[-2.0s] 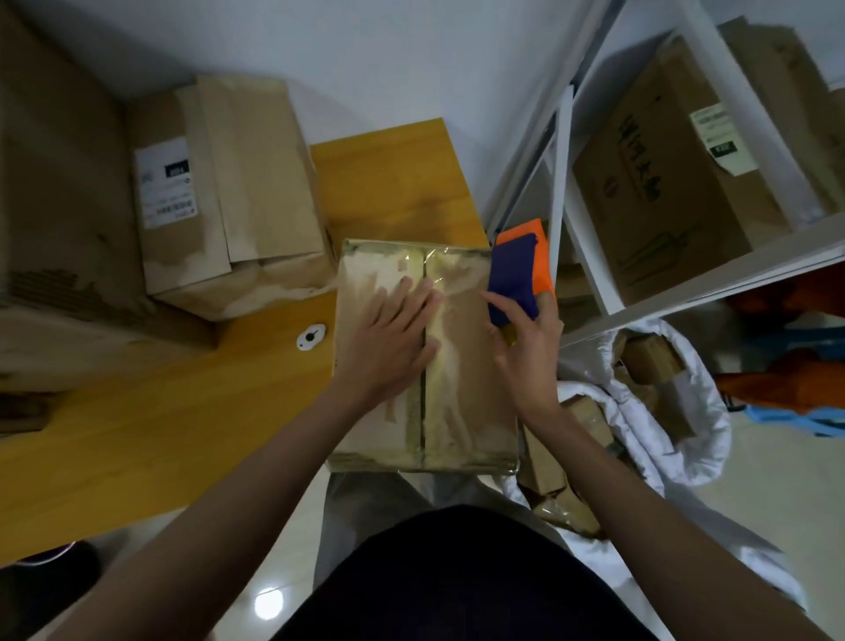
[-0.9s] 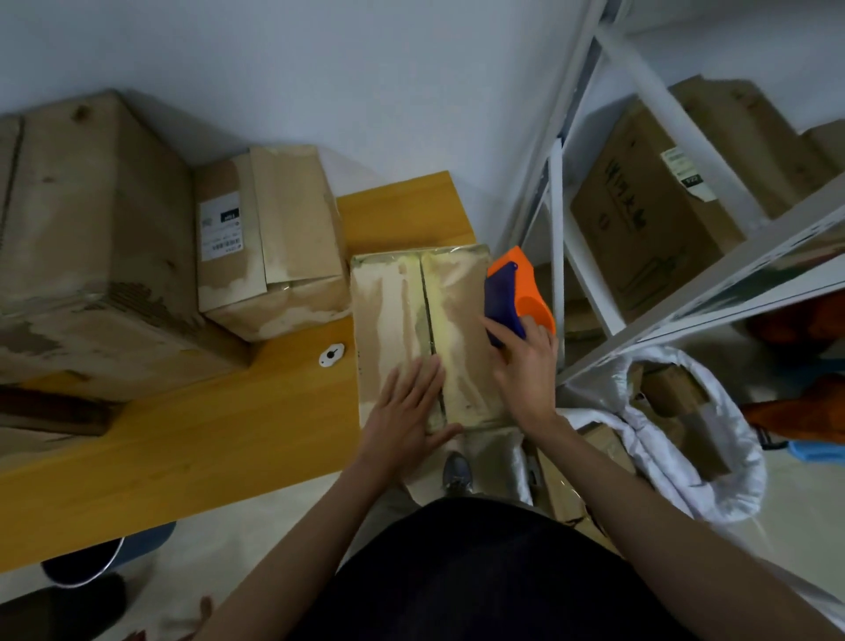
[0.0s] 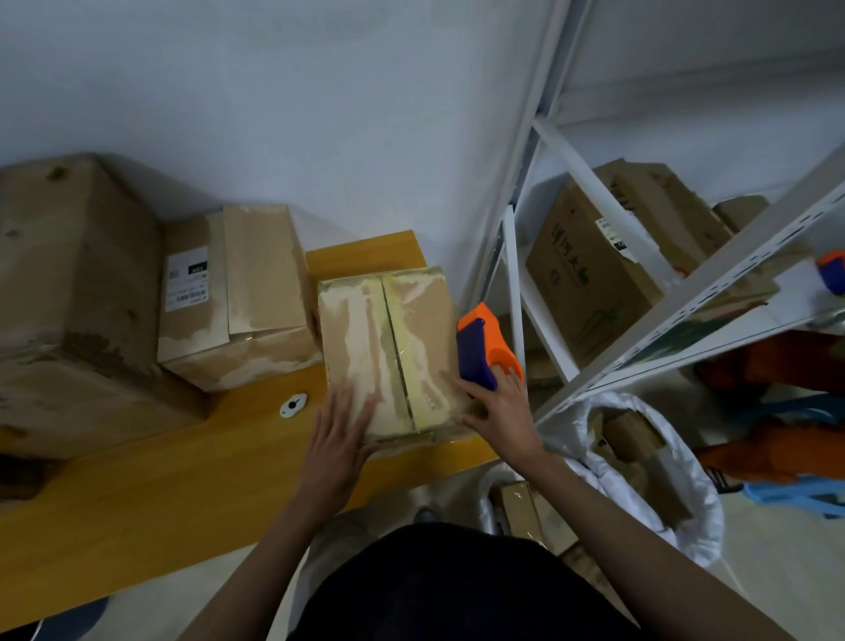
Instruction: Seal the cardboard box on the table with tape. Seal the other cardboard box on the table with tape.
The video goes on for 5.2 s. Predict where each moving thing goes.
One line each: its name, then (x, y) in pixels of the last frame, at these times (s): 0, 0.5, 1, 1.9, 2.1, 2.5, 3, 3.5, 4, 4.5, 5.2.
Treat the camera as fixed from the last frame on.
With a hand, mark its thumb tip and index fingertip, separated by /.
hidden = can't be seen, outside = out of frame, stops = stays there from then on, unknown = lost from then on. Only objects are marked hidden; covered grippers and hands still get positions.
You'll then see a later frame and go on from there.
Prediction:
worn cardboard box with yellowish tape: (392, 357) (392, 357) (384, 305) (377, 260) stops
cardboard box with white shipping label: (238, 293) (238, 293) (238, 293) (238, 293) (238, 293) (237, 291) (252, 296) (254, 328) (267, 330) (273, 359) (285, 387)
blue and orange tape dispenser: (485, 348) (484, 349) (469, 294) (458, 245) (435, 250) (308, 264) (281, 295) (262, 297) (278, 303) (299, 325) (292, 328)
left hand: (379, 439)/(370, 395) (373, 440)/(360, 402) (362, 367)/(347, 351) (359, 306)/(347, 280) (316, 312)/(309, 290) (197, 330)/(183, 311) (225, 348)/(217, 324) (249, 404)/(243, 371) (229, 280)/(190, 254) (236, 318)/(186, 307) (237, 374)/(195, 336)
right hand: (458, 420)/(454, 377) (464, 426)/(451, 372) (449, 358)/(439, 316) (442, 289)/(428, 269) (417, 288)/(404, 268) (300, 295)/(292, 283) (281, 318)/(301, 286) (264, 323)/(280, 311) (275, 338)/(279, 318) (299, 348)/(304, 332) (287, 359)/(313, 335)

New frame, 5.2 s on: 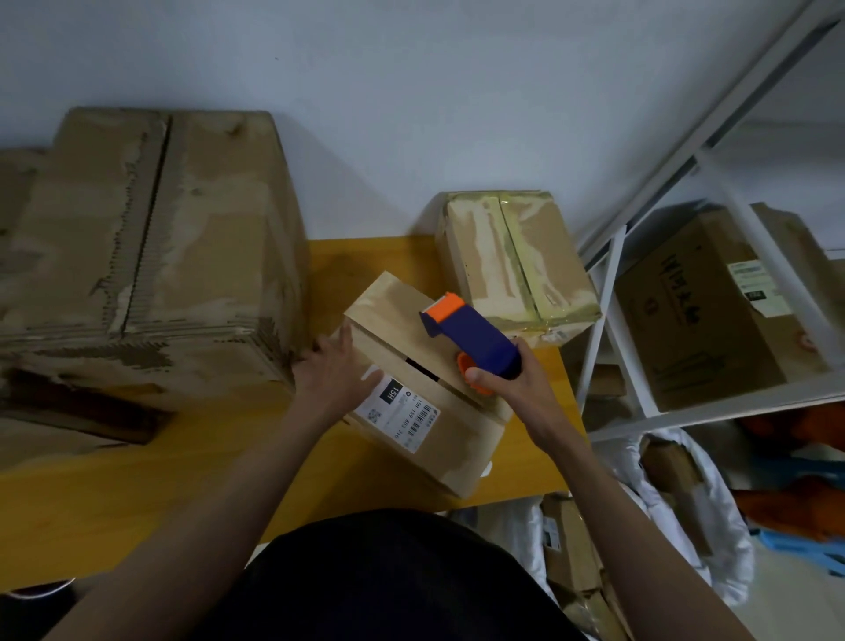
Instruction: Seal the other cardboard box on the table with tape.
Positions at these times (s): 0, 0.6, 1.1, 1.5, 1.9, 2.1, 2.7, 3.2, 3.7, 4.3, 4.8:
cardboard box with white shipping label: (420, 385) (438, 401) (433, 402) stops
blue and orange tape dispenser: (471, 340) (463, 359) (448, 357) (442, 351) (424, 350) (416, 348) (412, 360) (417, 365) (407, 361) stops
left hand: (384, 367)/(342, 319) (376, 393)/(350, 366) (390, 333)/(398, 334) (378, 320)/(390, 329) (353, 313)/(378, 329) (344, 321)/(372, 335) (354, 340)/(362, 339) (342, 333)/(349, 337) (334, 337)/(341, 348) (336, 353)/(341, 357) (340, 349)/(345, 358)
right hand: (469, 373)/(487, 349) (464, 388)/(488, 355) (451, 387)/(473, 349) (450, 382)/(466, 344) (435, 378)/(450, 344) (428, 377)/(441, 341) (429, 391)/(436, 351) (427, 396)/(439, 357) (413, 391)/(427, 355) stops

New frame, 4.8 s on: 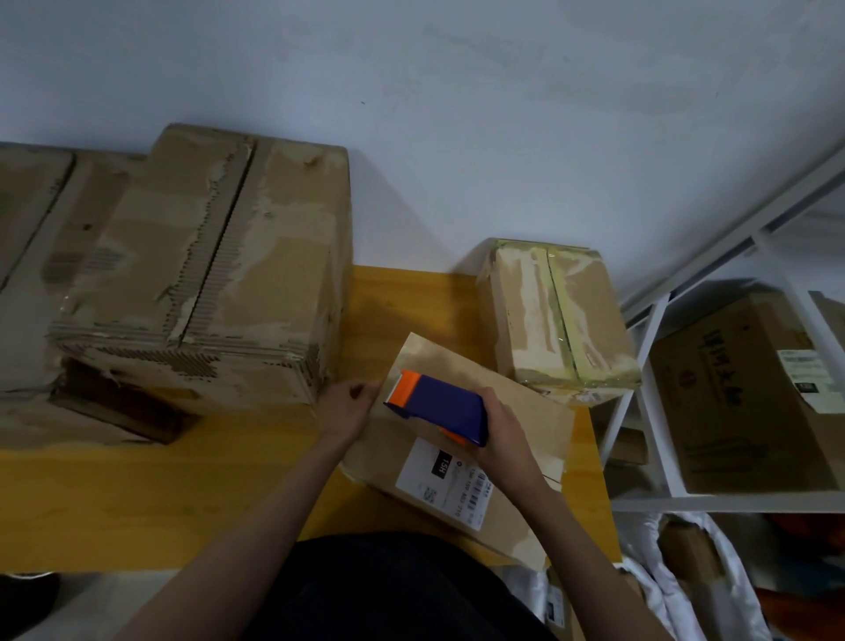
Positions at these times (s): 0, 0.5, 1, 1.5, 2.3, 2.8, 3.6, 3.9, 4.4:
cardboard box with white shipping label: (458, 447) (458, 449) (463, 449) (468, 449) (444, 423) (443, 426) (440, 410) stops
blue and orange tape dispenser: (437, 407) (444, 409) (520, 448) (519, 450) (489, 430) (486, 431) (472, 417) (476, 415) (512, 445)
left hand: (375, 380)/(378, 390) (387, 380)/(384, 395) (387, 382)/(385, 402) (419, 438)/(412, 390) (426, 417)/(411, 357) (424, 417)/(423, 364) (434, 438)/(435, 361) stops
right hand: (442, 432)/(461, 400) (454, 434)/(475, 413) (529, 478)/(552, 456) (529, 477)/(552, 458) (495, 458)/(518, 441) (489, 460)/(516, 443) (469, 447)/(500, 427) (479, 450)/(504, 424) (517, 480)/(543, 460)

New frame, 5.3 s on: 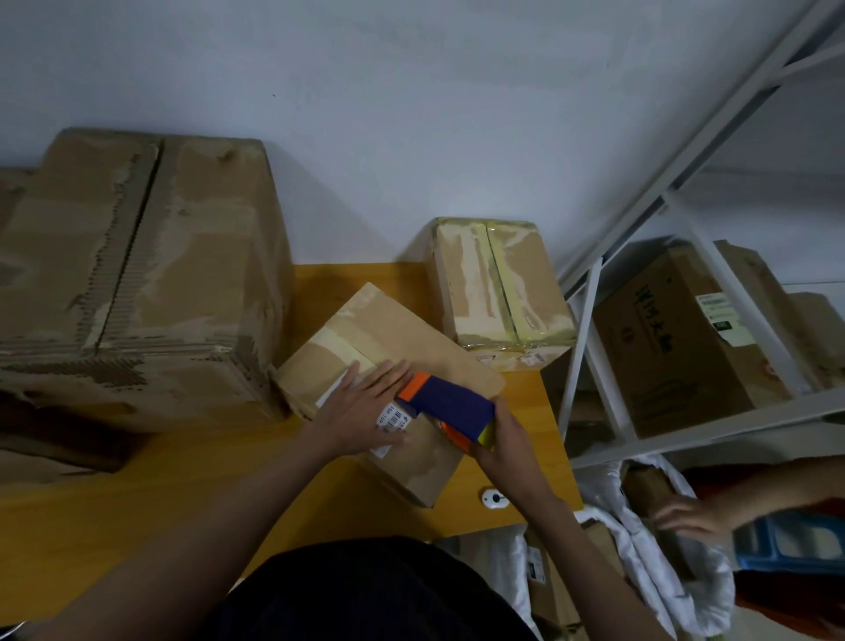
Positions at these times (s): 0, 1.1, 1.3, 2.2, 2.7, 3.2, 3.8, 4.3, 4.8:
cardboard box with white shipping label: (389, 390) (397, 396) (396, 397) (402, 393) (404, 395) (402, 393) (404, 394) (411, 392) (407, 387)
blue and orange tape dispenser: (449, 407) (501, 456) (500, 454) (511, 458) (542, 480) (551, 475) (523, 471) (536, 500) (544, 469)
left hand: (412, 431)/(407, 366) (416, 428)/(421, 379) (425, 425)/(419, 380) (462, 471)/(438, 391) (464, 476)/(458, 398) (462, 474)/(454, 401) (463, 474)/(457, 401) (479, 456)/(459, 398) (485, 433)/(461, 402)
right hand: (451, 435)/(472, 405) (501, 487)/(527, 473) (500, 484)/(525, 463) (516, 489)/(542, 468) (556, 513)/(576, 449) (561, 500)/(560, 458) (534, 493)/(520, 452) (552, 520)/(534, 489) (545, 489)/(544, 451)

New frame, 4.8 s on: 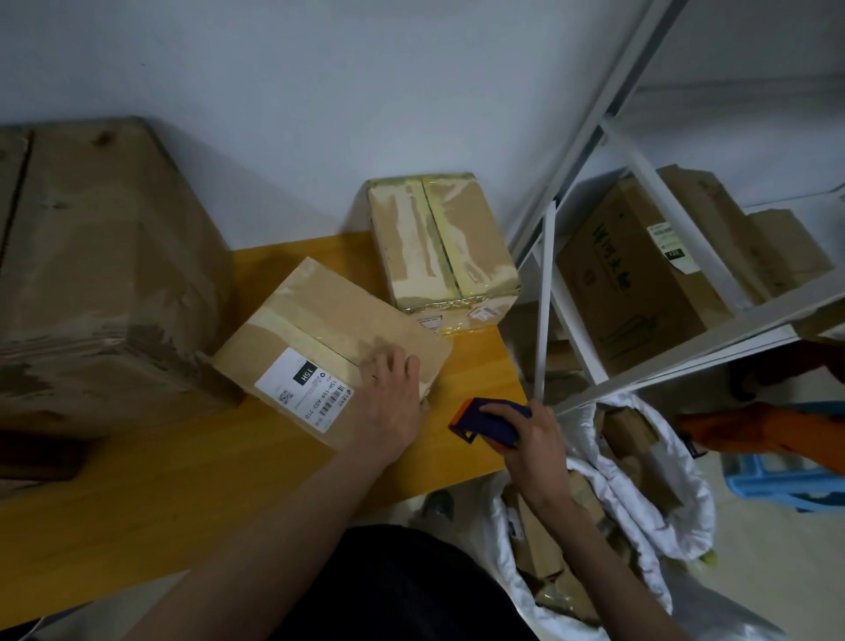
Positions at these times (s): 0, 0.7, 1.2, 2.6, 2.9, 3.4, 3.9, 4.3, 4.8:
cardboard box with white shipping label: (331, 358) (316, 359) (307, 370) (325, 449) (324, 450) (321, 442) stops
blue and orange tape dispenser: (488, 422) (457, 380) (383, 356) (384, 354) (391, 373) (382, 366) (355, 349) (337, 326) (368, 317)
left hand: (430, 394)/(404, 367) (408, 410)/(388, 358) (364, 432)/(342, 375) (352, 421)/(348, 335) (338, 398)/(316, 325) (321, 315)/(325, 320) (304, 334)/(308, 331) (289, 311)/(294, 314) (267, 316)/(263, 325)
right hand: (491, 440)/(486, 404) (486, 401)/(468, 359) (397, 377)/(397, 335) (373, 395)/(400, 352) (395, 388)/(413, 371) (376, 399)/(401, 358) (362, 393)/(371, 340) (338, 357)/(360, 313) (369, 343)/(386, 297)

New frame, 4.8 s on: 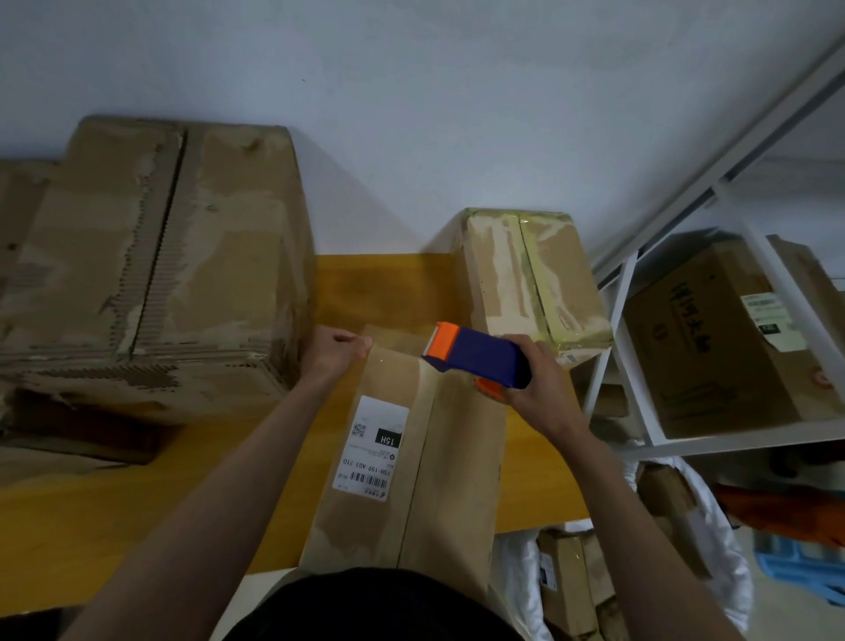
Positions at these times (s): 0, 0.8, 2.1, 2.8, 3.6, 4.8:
cardboard box with white shipping label: (413, 465) (412, 463) (387, 463) (371, 461) (373, 463) (386, 463)
blue and orange tape dispenser: (478, 357) (465, 358) (482, 392) (486, 406) (522, 442) (598, 486)
left hand: (373, 338)/(370, 346) (376, 345)/(361, 355) (416, 385)/(415, 338) (436, 398)/(428, 353) (445, 412)/(438, 363) (495, 469)/(465, 386)
right hand: (477, 384)/(499, 339) (472, 377)/(487, 339) (482, 422)/(508, 401) (490, 443)/(518, 435) (529, 484)/(559, 470) (611, 521)/(612, 469)

